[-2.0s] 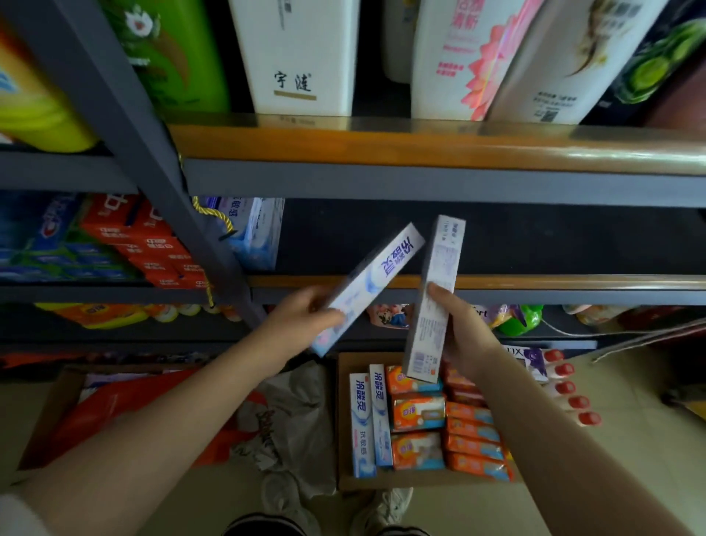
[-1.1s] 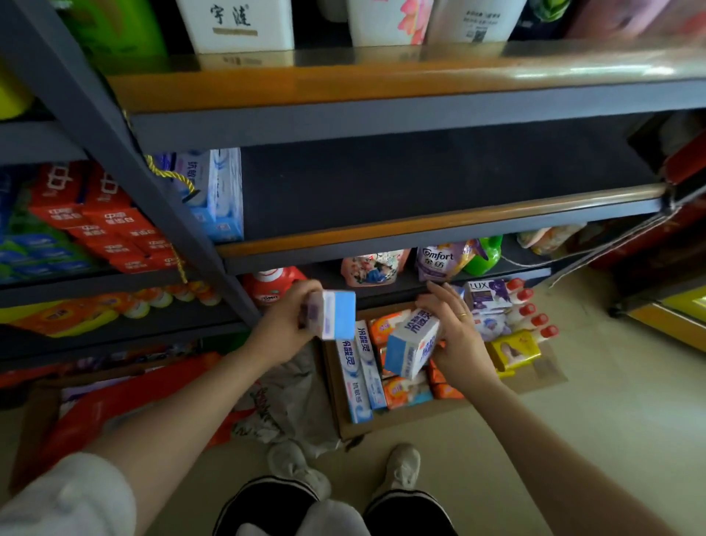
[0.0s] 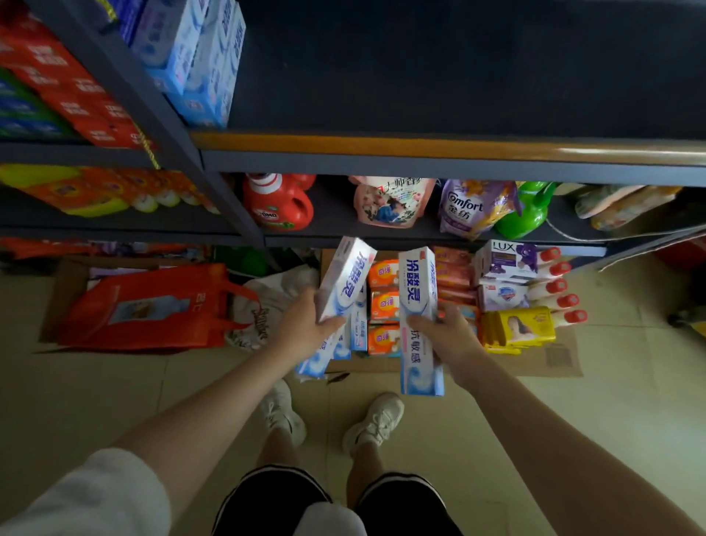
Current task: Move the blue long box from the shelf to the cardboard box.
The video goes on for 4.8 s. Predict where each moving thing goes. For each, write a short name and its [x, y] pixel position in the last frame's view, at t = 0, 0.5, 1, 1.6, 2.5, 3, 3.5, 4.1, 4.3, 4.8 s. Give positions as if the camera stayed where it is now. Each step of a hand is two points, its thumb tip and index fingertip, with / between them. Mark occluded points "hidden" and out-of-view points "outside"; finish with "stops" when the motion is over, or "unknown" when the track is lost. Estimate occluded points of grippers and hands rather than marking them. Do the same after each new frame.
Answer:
blue and white toothpaste box: [420, 320] [373, 315] [364, 309] stops
blue and white toothpaste box: [171, 39] [171, 39] [171, 39] [171, 39] [171, 36] [175, 43] [232, 117] [274, 223] [283, 204] [322, 246]
left hand: [343, 313]/[324, 298] [335, 313]/[331, 310] [337, 316]/[336, 316] [248, 246]/[258, 239] [178, 184]/[189, 173] [164, 170]/[172, 156] [211, 107]/[232, 112] [259, 242]/[252, 197] [246, 210]/[237, 173] [282, 209]/[305, 207]
right hand: [407, 315]/[421, 310] [362, 310]/[374, 307] [357, 308]/[374, 295] [266, 157]/[252, 141] [176, 86]/[164, 45] [176, 88]/[169, 47] [274, 184]/[282, 117] [332, 244]/[334, 214] [340, 248]/[355, 214] [348, 278]/[352, 266]

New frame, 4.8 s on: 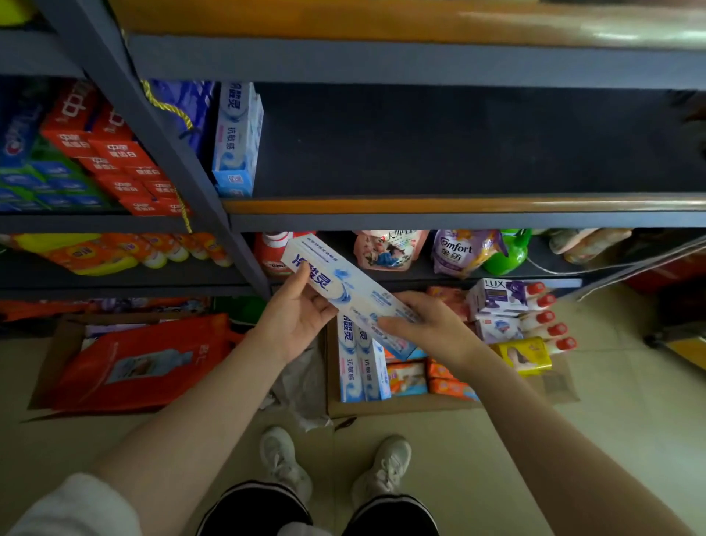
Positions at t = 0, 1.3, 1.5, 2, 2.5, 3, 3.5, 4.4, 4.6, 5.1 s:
blue and white toothpaste box: [352, 294] [407, 321] [399, 320] [403, 337] stops
blue and white toothpaste box: [235, 135] [235, 135] [235, 135] [235, 135] [235, 129] [324, 206] [336, 268] [368, 301] [362, 308] [413, 346]
left hand: [311, 263]/[328, 260] [356, 327]/[365, 323] [335, 320]/[344, 317] [273, 234]/[274, 216] [259, 162]/[232, 121] [290, 236]/[293, 222] [318, 317]/[313, 270] [355, 297]/[374, 304] [359, 302]/[386, 329] [411, 337]/[425, 349]
right hand: [376, 321]/[377, 310] [402, 349]/[422, 337] [390, 337]/[419, 327] [352, 254]/[345, 248] [323, 223]/[315, 222] [370, 185]/[363, 195] [356, 239]/[355, 229] [380, 234]/[393, 253] [385, 253]/[382, 272] [405, 304]/[396, 325]

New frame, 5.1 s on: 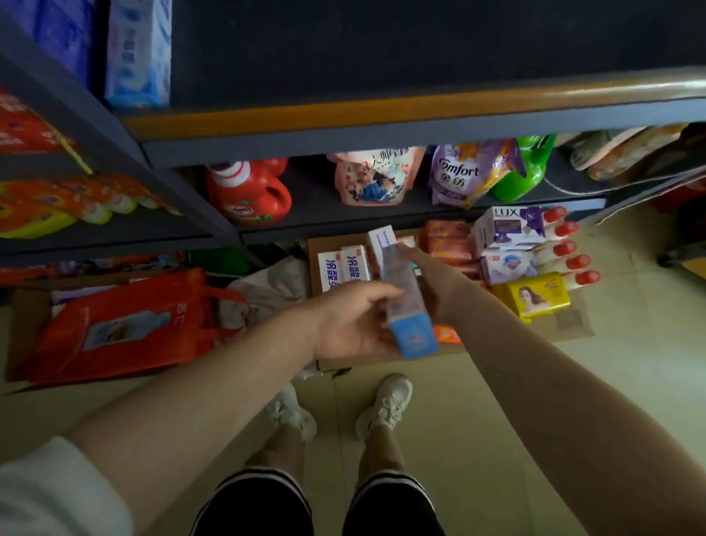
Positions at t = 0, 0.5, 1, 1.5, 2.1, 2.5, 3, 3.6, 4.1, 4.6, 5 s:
blue and white toothpaste box: [407, 301] [418, 288] [403, 288] stops
blue and white toothpaste box: [139, 46] [139, 46] [139, 46] [131, 15] [290, 47] [299, 139] [322, 176] [369, 229] [351, 245] [345, 301] [335, 306]
left hand: [403, 293]/[422, 306] [336, 291]/[342, 286] [283, 250]/[294, 242] [182, 73]/[135, 24] [264, 81]/[210, 4] [285, 203]/[201, 105] [264, 220]/[275, 201] [327, 255]/[321, 205] [294, 302]/[297, 246] [288, 271]/[277, 280] [335, 297]/[328, 283]
right hand: [396, 249]/[385, 276] [394, 251]/[418, 248] [373, 247]/[388, 231] [313, 108]/[297, 109] [358, 71]/[351, 78] [357, 92]/[321, 125] [292, 127]/[305, 154] [383, 246]/[362, 179] [441, 204]/[433, 204] [391, 310]/[405, 295] [340, 351]/[346, 303]

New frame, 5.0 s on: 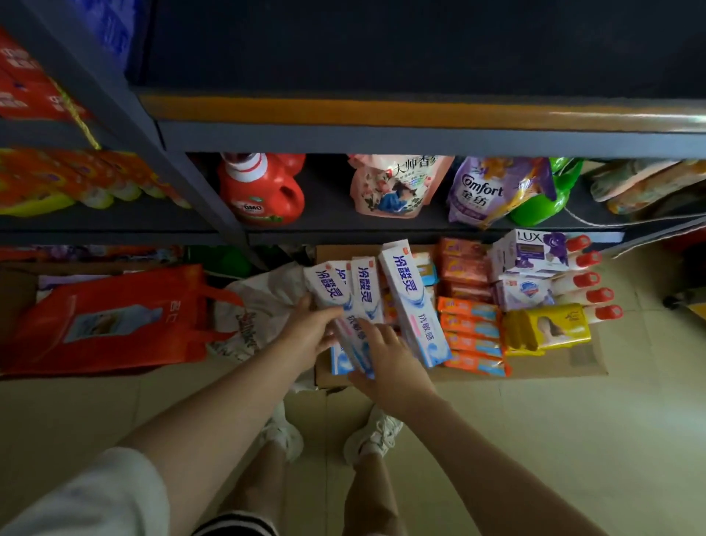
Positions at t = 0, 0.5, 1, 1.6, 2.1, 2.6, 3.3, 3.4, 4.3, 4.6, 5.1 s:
blue and white toothpaste box: [341, 309] [341, 309] [341, 309] [341, 309] [341, 309] [341, 309] [341, 309] [341, 309] [342, 316] [341, 315] [321, 275]
blue and white toothpaste box: [402, 303] [402, 303] [402, 303] [402, 303] [402, 303] [402, 303] [402, 303] [402, 303] [406, 287] [419, 290] [407, 275]
blue and white toothpaste box: [414, 303] [410, 299] [372, 199] [285, 42] [262, 27] [236, 15] [230, 25] [228, 23] hidden hidden [224, 15]
blue and white toothpaste box: [344, 318] [338, 312] [266, 233] [216, 59] [223, 28] [190, 11] [172, 15] [172, 16] hidden hidden [168, 14]
left hand: [344, 308]/[338, 293] [339, 312]/[338, 301] [254, 224]/[270, 219] [188, 18]/[202, 26] outside/[198, 29] [174, 73]/[189, 60] [168, 125]/[184, 91] [186, 154]/[195, 91] [351, 343]/[334, 327] [360, 351]/[339, 336] [324, 324]/[310, 306]
right hand: [346, 369]/[356, 316] [405, 317]/[425, 308] [370, 227]/[385, 186] [245, 23]/[285, 12] [248, 91]/[260, 12] [245, 67]/[242, 24] [256, 120]/[235, 65] [250, 109]/[229, 58] [394, 321]/[421, 300] [413, 300]/[410, 303] [437, 306]/[396, 290]

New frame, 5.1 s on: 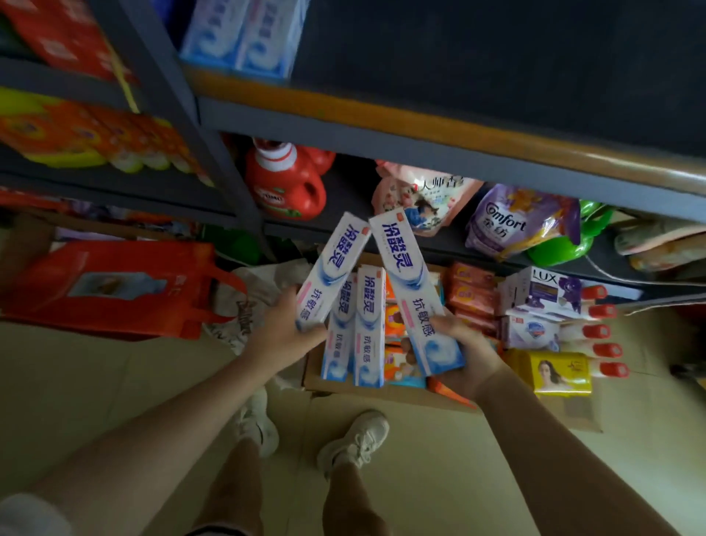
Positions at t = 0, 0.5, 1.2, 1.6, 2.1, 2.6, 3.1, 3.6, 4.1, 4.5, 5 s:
blue and white toothpaste box: [329, 276] [227, 194] outside outside outside outside outside outside stops
blue and white toothpaste box: [370, 325] [370, 325] [370, 325] [370, 325] [370, 325] [370, 325] [370, 325] [370, 325] [370, 325] [369, 324] [426, 319]
blue and white toothpaste box: [415, 292] [356, 143] outside [367, 14] [365, 5] [361, 3] outside outside stops
left hand: [322, 325]/[312, 305] [222, 249]/[229, 204] [332, 18]/outside [312, 60]/outside [310, 53]/outside [293, 57]/[312, 28] [277, 106]/[291, 42] [287, 101]/[274, 10] [300, 253]/[311, 223] [328, 356]/[319, 328] [361, 359]/[329, 343]
right hand: [440, 328]/[401, 305] [361, 208]/[345, 188] [379, 20]/[381, 28] [381, 33]/[372, 43] [363, 52]/[379, 23] [348, 55]/[347, 11] [314, 75]/[318, 52] [313, 107]/[322, 33] [396, 241]/[395, 224] [358, 339]/[387, 328] [423, 330]/[419, 324]

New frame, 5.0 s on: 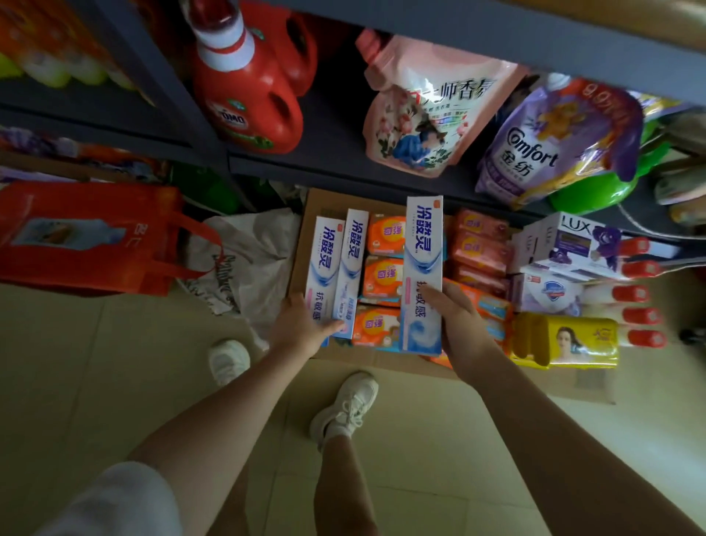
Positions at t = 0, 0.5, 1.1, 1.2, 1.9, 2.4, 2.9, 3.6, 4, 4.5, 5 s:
blue and white toothpaste box: [422, 275] [402, 283] [379, 173] [350, 67] outside outside outside outside outside outside hidden
blue and white toothpaste box: [322, 279] [316, 283] [199, 214] [130, 118] outside outside outside outside outside outside hidden
left hand: [345, 321]/[308, 303] [332, 339]/[298, 309] [133, 279]/[152, 238] outside/[54, 161] outside outside outside outside outside [211, 185]/[244, 186] [250, 286]/[262, 278]
right hand: [418, 289]/[414, 281] [399, 296]/[395, 292] [368, 253]/[375, 189] [337, 179]/[340, 90] outside outside outside outside outside [346, 234]/[352, 234] [335, 289]/[357, 275]

